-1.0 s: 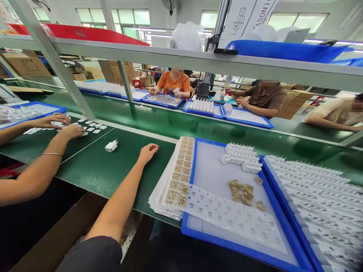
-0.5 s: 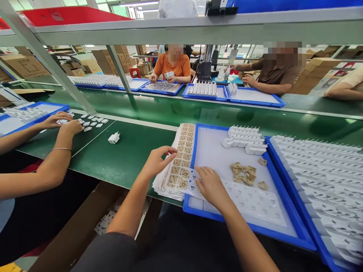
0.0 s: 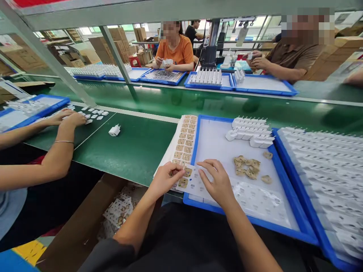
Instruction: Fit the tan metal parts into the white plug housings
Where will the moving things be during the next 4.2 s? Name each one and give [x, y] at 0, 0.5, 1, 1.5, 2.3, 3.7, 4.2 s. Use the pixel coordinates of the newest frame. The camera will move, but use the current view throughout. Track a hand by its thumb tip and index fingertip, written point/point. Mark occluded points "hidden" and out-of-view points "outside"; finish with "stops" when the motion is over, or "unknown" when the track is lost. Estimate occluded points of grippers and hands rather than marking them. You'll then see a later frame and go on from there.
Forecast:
white plug housing: [231, 135] [231, 135] [231, 135] [235, 134] [208, 183] [208, 185] [207, 186]
small tan square part: [188, 172] [193, 181] [210, 186] [216, 193] [212, 198] [208, 188] [206, 188]
translucent white backing strip: [230, 193] [237, 196] [225, 190] [233, 189] stops
left hand: [185, 171]/[185, 173] [192, 170]/[189, 180] [184, 160]/[183, 160] [236, 141]/[236, 130] [203, 192]/[206, 177] [208, 194]/[212, 177] [206, 193]/[212, 177]
right hand: [202, 169]/[196, 164] [195, 175]/[191, 176] [217, 186]/[216, 188] [217, 191]/[217, 193] [218, 194]/[220, 196] [213, 182]/[217, 183] [211, 181]/[213, 183]

